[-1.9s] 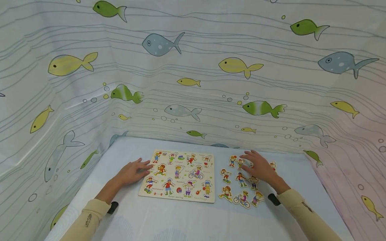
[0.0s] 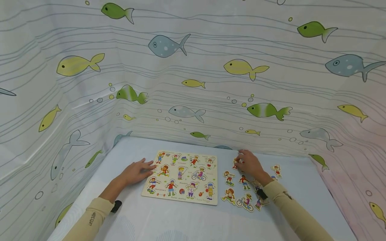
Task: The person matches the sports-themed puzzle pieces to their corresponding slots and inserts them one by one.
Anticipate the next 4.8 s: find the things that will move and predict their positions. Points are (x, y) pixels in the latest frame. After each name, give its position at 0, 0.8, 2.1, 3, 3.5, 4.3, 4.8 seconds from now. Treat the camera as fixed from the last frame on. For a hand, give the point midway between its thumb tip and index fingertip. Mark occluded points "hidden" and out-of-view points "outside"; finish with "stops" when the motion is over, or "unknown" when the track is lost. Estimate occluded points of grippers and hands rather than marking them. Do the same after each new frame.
puzzle piece of child in blue shorts with ball: (236, 163) (222, 158) (188, 152) (170, 152) (163, 153) (160, 157) (159, 158)
right hand: (233, 164) (218, 159) (185, 154) (167, 152) (160, 152) (157, 155) (156, 157)

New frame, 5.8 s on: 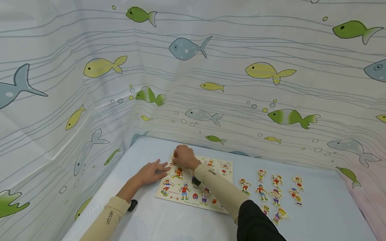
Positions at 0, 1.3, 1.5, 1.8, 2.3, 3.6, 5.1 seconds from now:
right hand: (170, 160) (175, 156) (175, 156) (180, 157) (188, 159) (216, 164) (254, 170)

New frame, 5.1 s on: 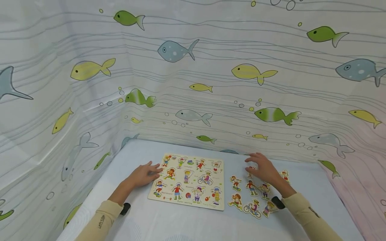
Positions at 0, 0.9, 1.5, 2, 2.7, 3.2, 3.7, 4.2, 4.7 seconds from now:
puzzle piece of child in green shirt: (250, 171) (250, 171) (251, 171) (249, 170) (244, 168) (239, 167) (230, 164) (221, 162) (215, 161)
right hand: (243, 167) (248, 172) (248, 173) (247, 172) (243, 170) (238, 169) (228, 166) (220, 163) (212, 163)

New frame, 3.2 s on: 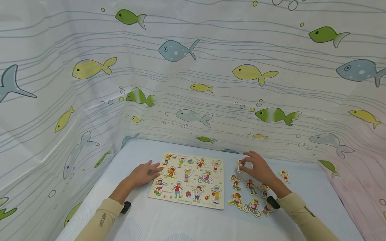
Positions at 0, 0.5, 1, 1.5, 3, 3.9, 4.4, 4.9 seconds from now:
puzzle piece of child in green shirt: (239, 166) (230, 163) (222, 161) (215, 160) (193, 160) (183, 160) stops
right hand: (238, 168) (228, 165) (220, 162) (212, 162) (188, 162) (181, 162) (178, 162) (177, 163)

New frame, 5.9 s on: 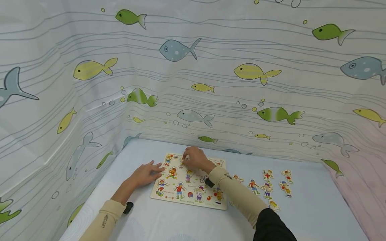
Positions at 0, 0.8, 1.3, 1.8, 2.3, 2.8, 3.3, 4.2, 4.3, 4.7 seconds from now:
right hand: (179, 162) (182, 161) (187, 160) (196, 162) (203, 164) (213, 165) (224, 165) (242, 165) (244, 165) (252, 168)

